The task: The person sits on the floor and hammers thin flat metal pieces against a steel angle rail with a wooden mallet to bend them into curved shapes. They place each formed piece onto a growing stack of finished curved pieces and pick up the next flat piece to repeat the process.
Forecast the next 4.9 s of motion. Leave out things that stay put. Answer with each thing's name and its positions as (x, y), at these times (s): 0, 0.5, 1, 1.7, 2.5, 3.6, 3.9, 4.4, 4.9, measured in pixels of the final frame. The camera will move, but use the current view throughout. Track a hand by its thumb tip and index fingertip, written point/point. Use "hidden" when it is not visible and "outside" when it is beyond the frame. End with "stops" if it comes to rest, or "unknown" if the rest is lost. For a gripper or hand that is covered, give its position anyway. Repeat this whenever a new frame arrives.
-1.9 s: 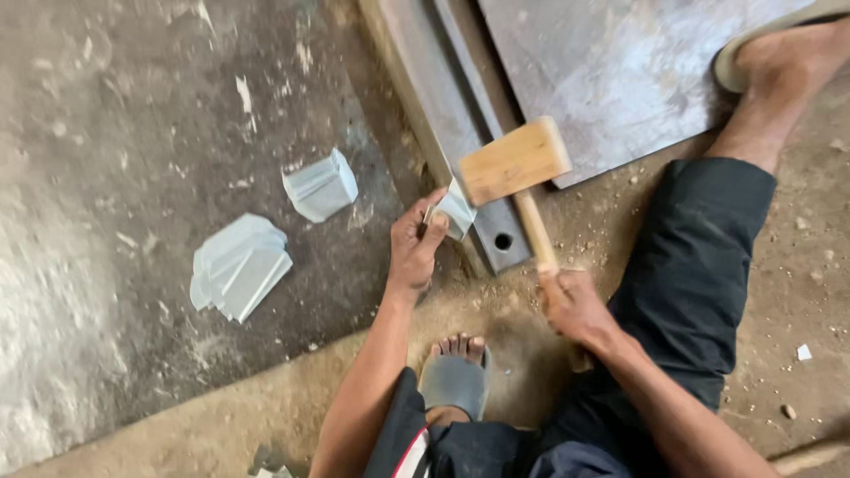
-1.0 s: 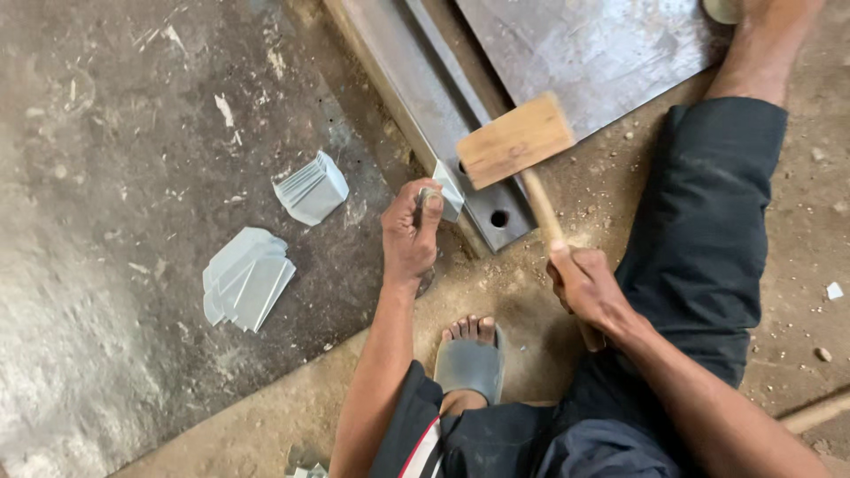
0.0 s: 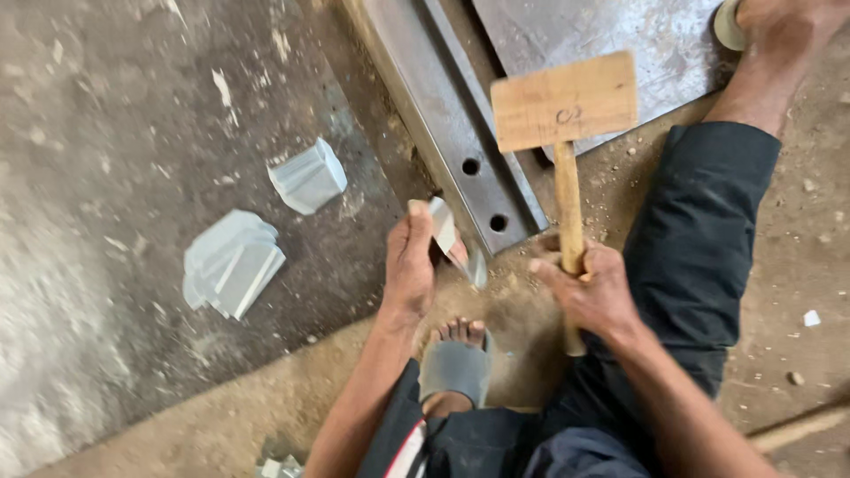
wooden mallet: (564, 130) (526, 131) (506, 171) (487, 210) (487, 199) (578, 142) (560, 125) (542, 142) (525, 156)
thin sheet metal piece: (457, 244) (457, 278) (422, 186) (419, 190) (418, 180) (420, 176) (425, 173) (423, 169) (409, 173)
left hand: (427, 209)/(452, 232) (455, 284)/(464, 243) (411, 174)/(404, 152) (402, 173)/(400, 166) (402, 164)/(401, 156) (407, 161)/(407, 153) (414, 160)/(415, 152) (406, 155)/(406, 142) (397, 163)/(397, 151)
right hand: (536, 260)/(542, 251) (493, 261)/(502, 253) (517, 268)/(531, 283) (519, 307)/(524, 336) (520, 305)/(527, 327) (543, 257)/(534, 286) (551, 246)/(547, 266) (475, 224)/(469, 244) (546, 265)/(536, 296)

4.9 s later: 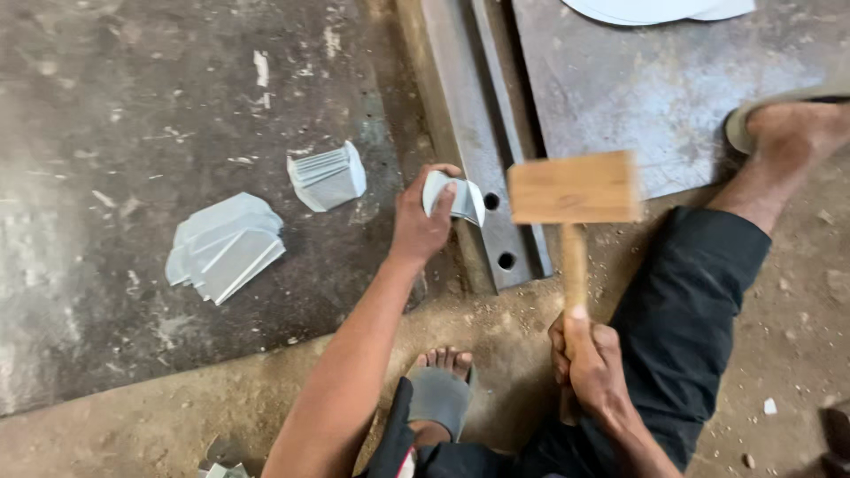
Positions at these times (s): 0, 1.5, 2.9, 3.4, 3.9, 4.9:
wooden mallet: (574, 206) (532, 240) (531, 228) (517, 217) (528, 253) (534, 251)
thin sheet metal piece: (457, 198) (368, 256) (324, 193) hidden hidden hidden
thin sheet metal piece: (243, 266) (243, 266) (239, 259) (300, 217) (462, 245) (454, 239)
left hand: (454, 186)/(454, 174) (358, 270)/(354, 250) (238, 280)/(195, 262) (283, 243)/(272, 226) (448, 255)/(450, 235) (441, 243)/(451, 221)
right hand: (577, 317)/(561, 347) (548, 313)/(539, 349) (546, 303)/(536, 337) (500, 257)/(497, 292) (547, 330)/(539, 369) (544, 333)/(539, 371)

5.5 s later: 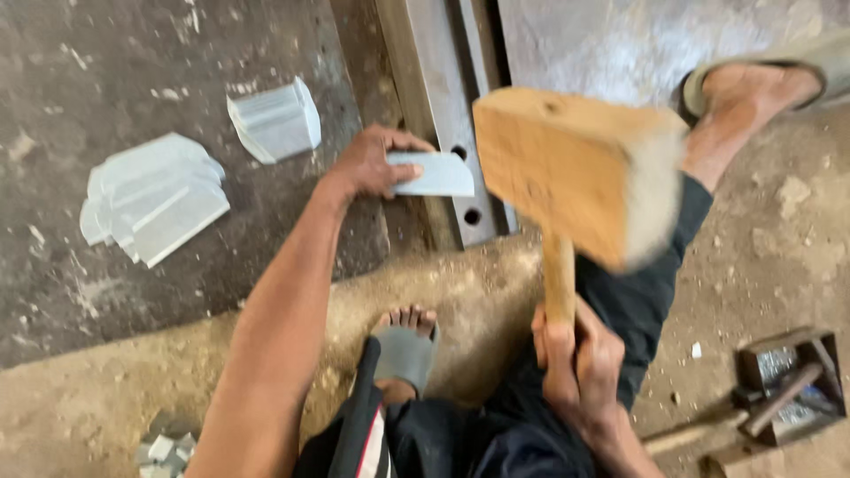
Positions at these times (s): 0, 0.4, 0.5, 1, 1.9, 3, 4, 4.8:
wooden mallet: (571, 193) (591, 210) (570, 216) (602, 159) (589, 209) (557, 115) (506, 187) (537, 151)
thin sheet metal piece: (432, 174) (433, 172) (432, 171) (435, 170) (418, 176) (444, 254) (429, 167) (422, 153)
left hand: (418, 171)/(432, 150) (421, 172)/(432, 151) (422, 173)/(431, 152) (426, 170)/(414, 150) (415, 176)/(407, 158) (436, 223)/(453, 198) (419, 175)/(418, 153) (413, 160)/(416, 141)
right hand: (551, 311)/(537, 324) (545, 307)/(533, 320) (540, 307)/(535, 322) (551, 282)/(531, 304) (530, 305)/(522, 311) (504, 265)/(504, 254) (511, 282)/(516, 318) (531, 288)/(517, 308)

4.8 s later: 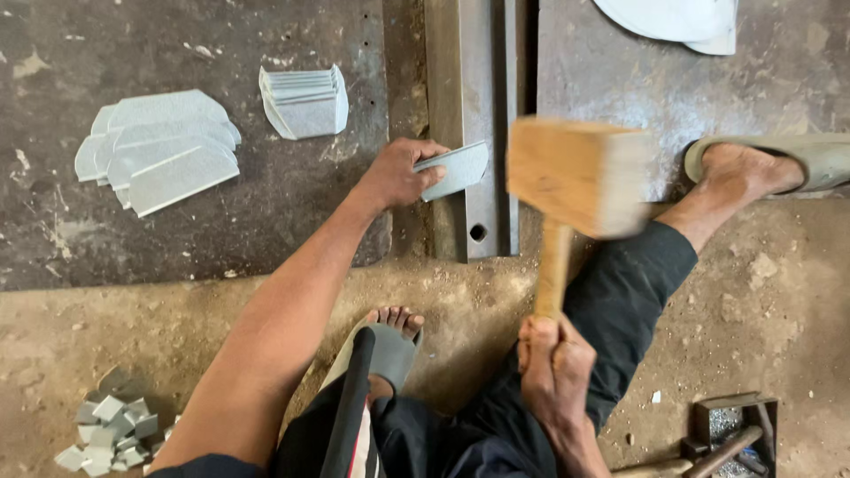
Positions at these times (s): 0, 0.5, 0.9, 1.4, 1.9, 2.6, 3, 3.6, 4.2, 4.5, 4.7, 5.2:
wooden mallet: (571, 193) (584, 215) (797, 283) (519, 172) (579, 177) (538, 172) (522, 174) (715, 207) (565, 211) (566, 219) stops
thin sheet metal piece: (453, 170) (453, 174) (458, 168) (446, 172) (451, 173) (434, 179) (431, 181) (436, 180) (465, 234) (475, 259) (468, 267) (484, 260)
left hand: (441, 174)/(447, 156) (442, 179)/(447, 160) (446, 174)/(448, 155) (449, 177)/(442, 169) (447, 176)/(438, 164) (434, 180)/(427, 168) (424, 184)/(422, 168) (430, 183)/(425, 170) (457, 228)/(457, 218) (462, 260)/(464, 222) (453, 267)/(449, 244) (465, 257)/(461, 209)
right hand: (541, 323)/(523, 340) (538, 321)/(520, 349) (596, 342)/(565, 337) (527, 294)/(513, 320) (541, 284)/(518, 309) (526, 301)/(510, 325) (514, 307)/(511, 324) (573, 313)/(532, 323) (543, 262)/(550, 250) (495, 266)/(497, 261) stops

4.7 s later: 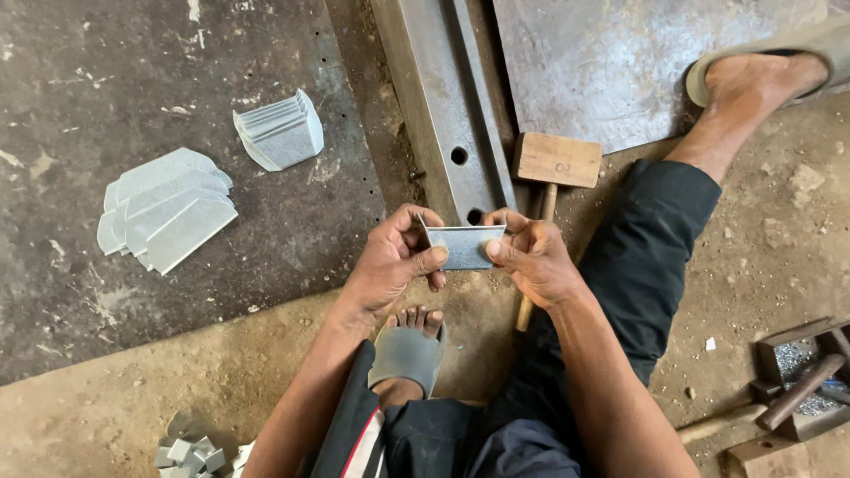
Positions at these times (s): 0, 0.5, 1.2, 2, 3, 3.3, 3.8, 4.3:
wooden mallet: (556, 177) (556, 177) (564, 172) (557, 101) (642, 145) (537, 147) (536, 171) (624, 118)
thin sheet metal piece: (464, 247) (478, 236) (452, 159) (444, 153) (445, 168) (444, 172) (445, 166) (451, 159)
left hand: (444, 251)/(439, 228) (456, 238)/(444, 191) (447, 173)/(448, 149) (434, 166)/(437, 145) (432, 173)/(440, 155) (430, 176)/(439, 157) (435, 173)/(438, 154) (439, 166)/(441, 147)
right hand: (492, 248)/(493, 234) (489, 245)/(490, 228) (538, 242)/(555, 234) (549, 261)/(534, 283) (569, 302)/(552, 321) (537, 281)/(530, 303) (539, 285)/(538, 301) (559, 252)/(545, 276)

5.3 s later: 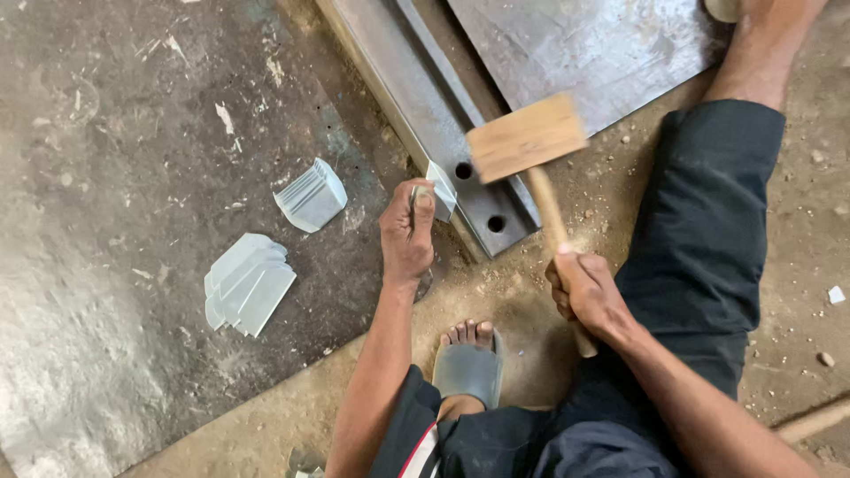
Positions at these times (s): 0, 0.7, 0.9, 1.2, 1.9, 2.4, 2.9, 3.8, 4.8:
wooden mallet: (531, 155) (559, 110) (572, 98) (548, 131) (547, 116) (499, 182) (489, 201) (480, 188) (472, 169)
thin sheet metal piece: (438, 191) (432, 192) (431, 188) (431, 206) (475, 272) (410, 180) (413, 183) (413, 188) (404, 179)
left hand: (427, 194)/(432, 189) (423, 192)/(426, 189) (421, 192)/(423, 185) (406, 197)/(433, 202) (484, 286)/(467, 245) (403, 171)/(398, 153) (400, 171)/(397, 156) (400, 175)/(397, 161) (396, 169)/(395, 153)
right hand: (563, 256)/(560, 288) (563, 221)/(550, 258) (557, 219)/(547, 252) (545, 246)/(559, 265) (500, 258)/(515, 254) (527, 275)/(541, 293) (532, 294)/(539, 322) (534, 308)/(538, 326) (544, 271)/(545, 295)

